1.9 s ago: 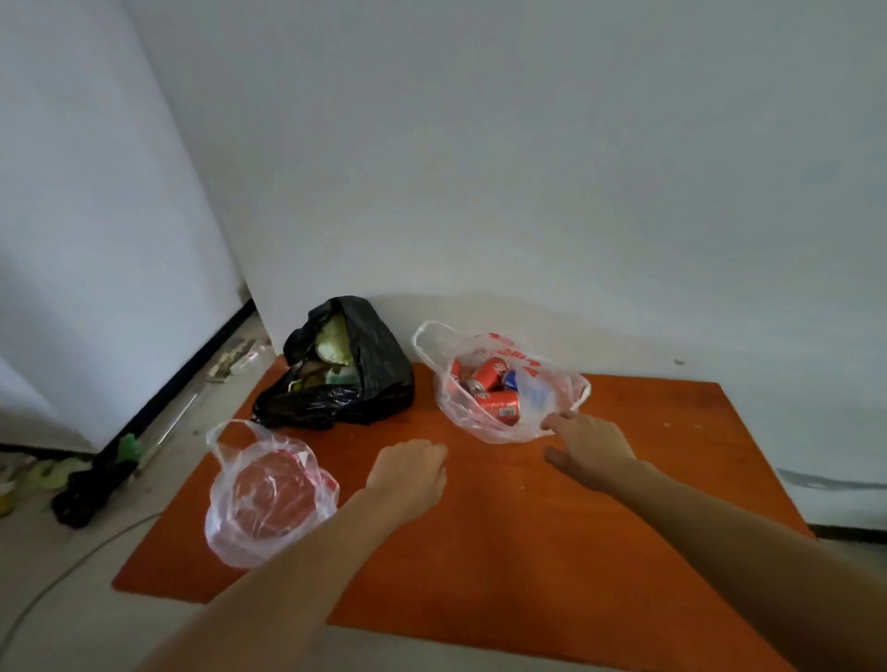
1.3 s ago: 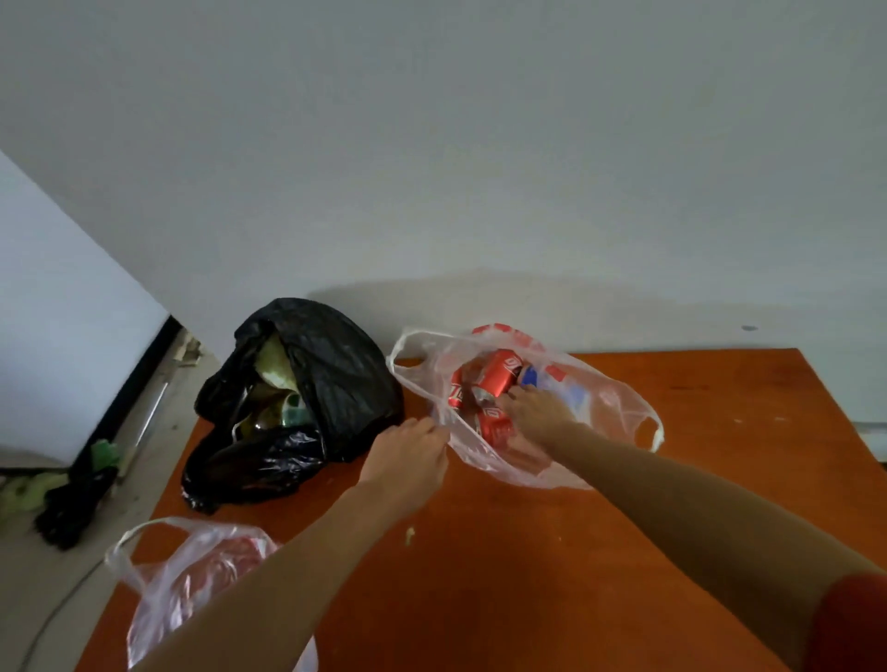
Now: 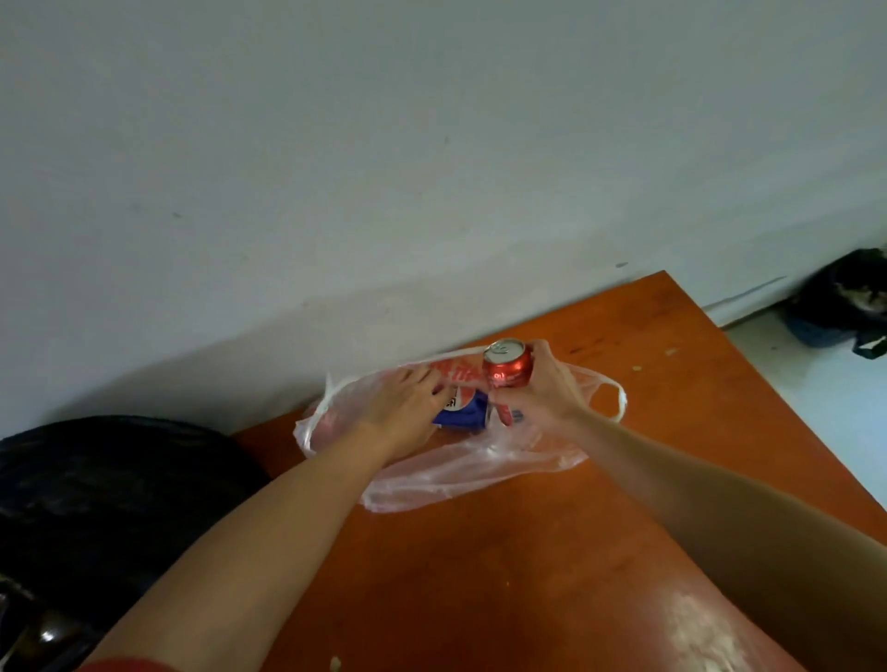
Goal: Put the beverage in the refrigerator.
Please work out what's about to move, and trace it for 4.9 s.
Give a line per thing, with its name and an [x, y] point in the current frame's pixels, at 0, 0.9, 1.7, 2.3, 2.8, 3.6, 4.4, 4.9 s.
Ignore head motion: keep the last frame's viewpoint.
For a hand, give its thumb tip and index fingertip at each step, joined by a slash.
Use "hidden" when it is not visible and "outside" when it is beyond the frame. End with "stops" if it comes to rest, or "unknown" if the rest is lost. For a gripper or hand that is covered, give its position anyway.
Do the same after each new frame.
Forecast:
red cola can: [509, 377] [551, 373] hidden hidden hidden hidden hidden hidden
blue cola can: [462, 410] [468, 411] outside hidden hidden hidden hidden hidden
clear plastic bag with red print: [455, 436] [456, 447] [442, 420] stops
left hand: [438, 419]/[456, 380] [505, 454]/[466, 391] outside unknown
right hand: [487, 400]/[515, 349] [526, 391]/[559, 336] unknown

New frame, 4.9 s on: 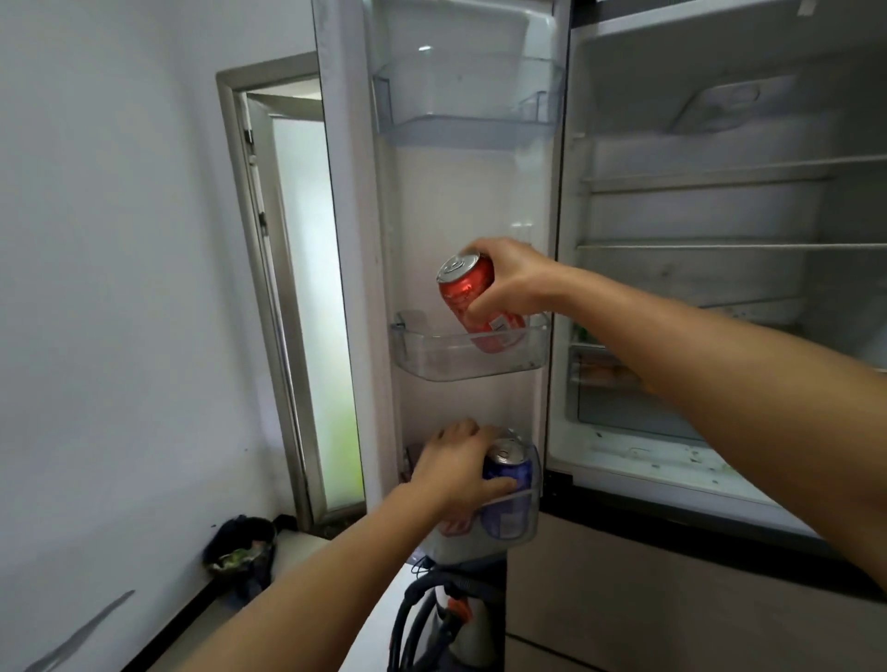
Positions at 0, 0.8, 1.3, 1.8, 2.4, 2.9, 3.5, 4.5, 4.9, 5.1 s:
red cola can: [478, 301] [461, 318] [477, 327] stops
left hand: [511, 481]/[500, 434] [384, 520]/[384, 514] [356, 561]/[359, 549] outside unknown
right hand: [464, 321]/[455, 264] [452, 339]/[427, 288] [423, 303]/[422, 273] [227, 541]/[240, 511] unknown

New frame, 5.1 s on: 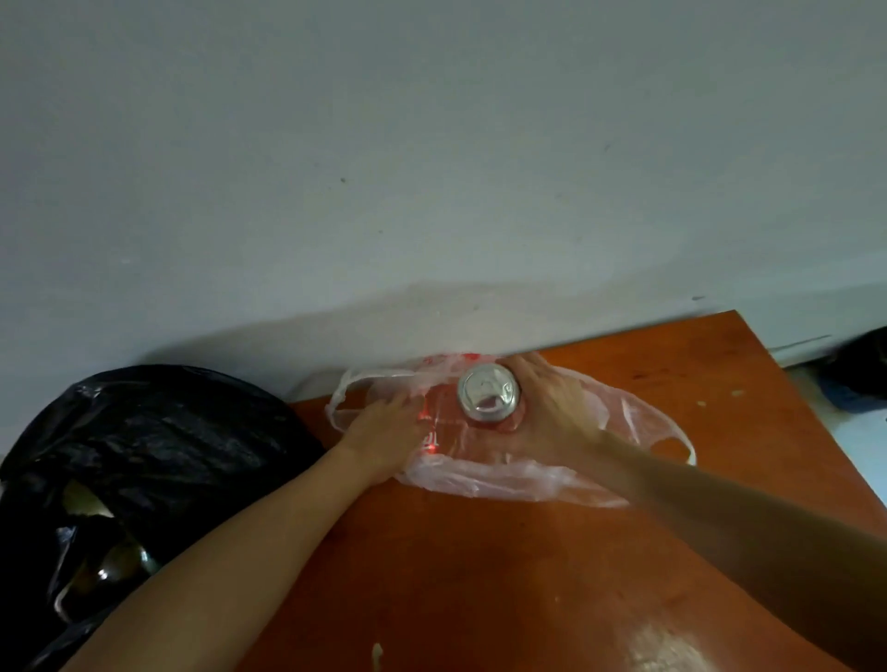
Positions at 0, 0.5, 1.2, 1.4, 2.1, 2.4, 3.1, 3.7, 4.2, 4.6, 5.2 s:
red cola can: [489, 399] [533, 402] [545, 422] [543, 432] [751, 475] outside hidden hidden hidden hidden hidden
red cola can: [425, 424] [431, 423] [440, 422] [437, 425] [546, 445] [862, 620] hidden hidden hidden hidden hidden
clear plastic bag with red print: [499, 436] [481, 445] [499, 447] [499, 454] [518, 424] stops
left hand: [414, 436]/[428, 416] [376, 457]/[408, 444] [458, 432]/[460, 397] [451, 441]/[446, 397] [582, 491]/[575, 416] outside unknown
right hand: [468, 432]/[488, 367] [513, 412]/[544, 376] [525, 450]/[550, 402] [525, 458]/[547, 410] [706, 521]/[770, 454] outside unknown

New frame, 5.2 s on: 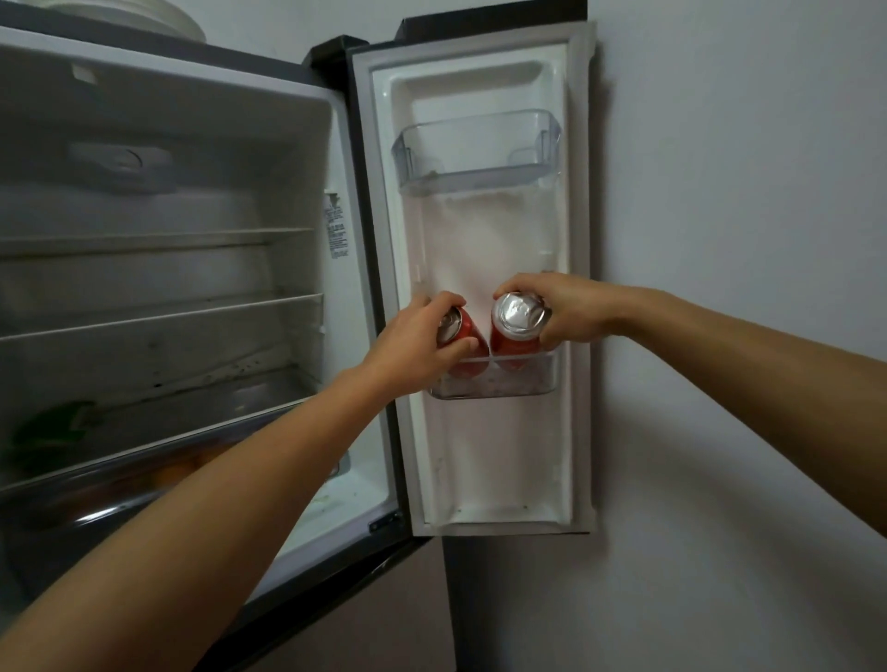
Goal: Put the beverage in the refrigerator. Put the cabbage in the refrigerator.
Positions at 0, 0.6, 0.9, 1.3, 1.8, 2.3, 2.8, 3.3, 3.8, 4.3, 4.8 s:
left hand: [474, 334]/[463, 294] [474, 338]/[470, 302] [412, 352]/[405, 331] [269, 625]/[257, 623] unknown
right hand: [541, 349]/[498, 301] [508, 339]/[500, 305] [492, 312]/[489, 279] [347, 539]/[332, 505] unknown

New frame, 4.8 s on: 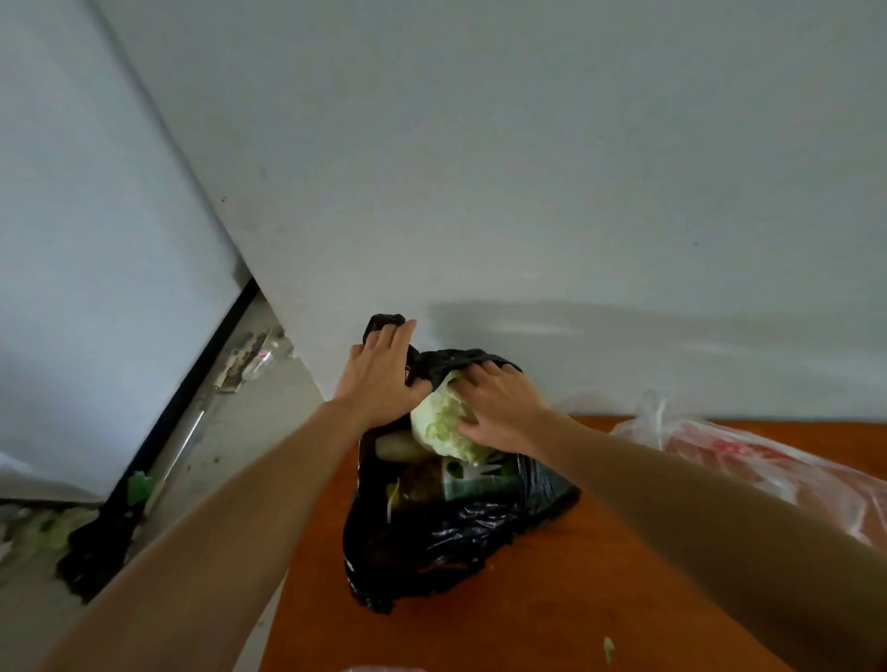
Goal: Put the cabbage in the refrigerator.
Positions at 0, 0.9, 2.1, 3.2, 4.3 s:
green cabbage: [449, 418] [457, 410] [527, 421] [530, 416] outside
black plastic bag: [443, 478] [448, 482] [469, 485] [462, 523] [462, 523]
left hand: [426, 379]/[410, 321] [411, 368]/[418, 352] [508, 350]/[505, 360] [513, 368]/[507, 319] unknown
right hand: [451, 414]/[451, 379] [461, 450]/[469, 382] [540, 412]/[571, 395] [572, 376]/[587, 344] unknown

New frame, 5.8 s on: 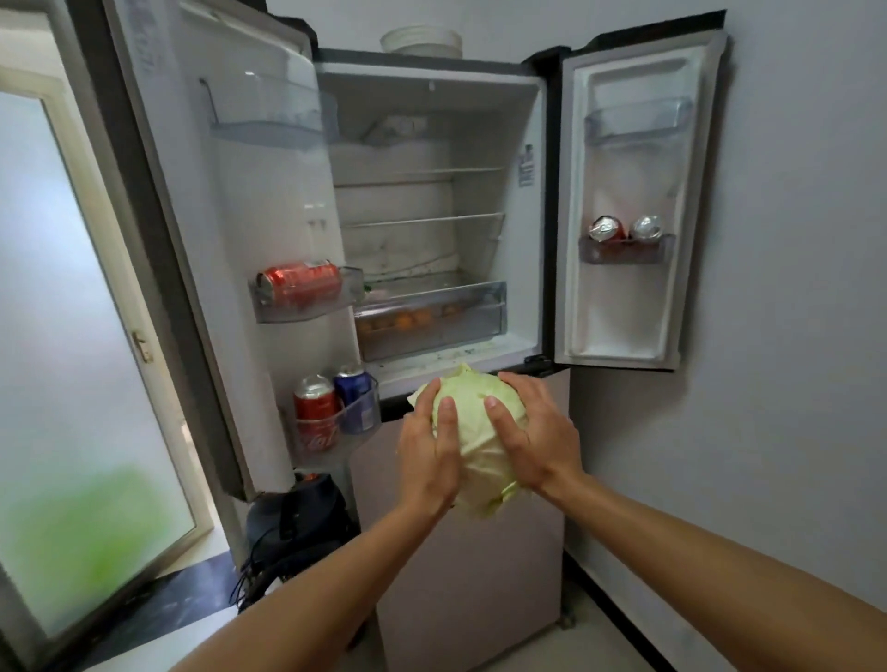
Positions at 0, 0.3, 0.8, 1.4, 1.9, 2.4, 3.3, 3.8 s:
green cabbage: [475, 436] [491, 336] [483, 254] [452, 248] [446, 253] [443, 251] [443, 248] [458, 248]
left hand: [448, 396]/[440, 374] [473, 310]/[466, 299] [468, 236]/[461, 231] [439, 228]/[439, 233] [427, 237]/[426, 242] [424, 245]/[425, 250] [427, 265]/[425, 262] [420, 285]/[417, 287]
right hand: [490, 399]/[493, 373] [505, 309]/[506, 299] [492, 236]/[491, 231] [455, 227]/[459, 230] [442, 233]/[450, 234] [434, 235]/[448, 233] [442, 254]/[451, 236] [440, 280]/[439, 274]

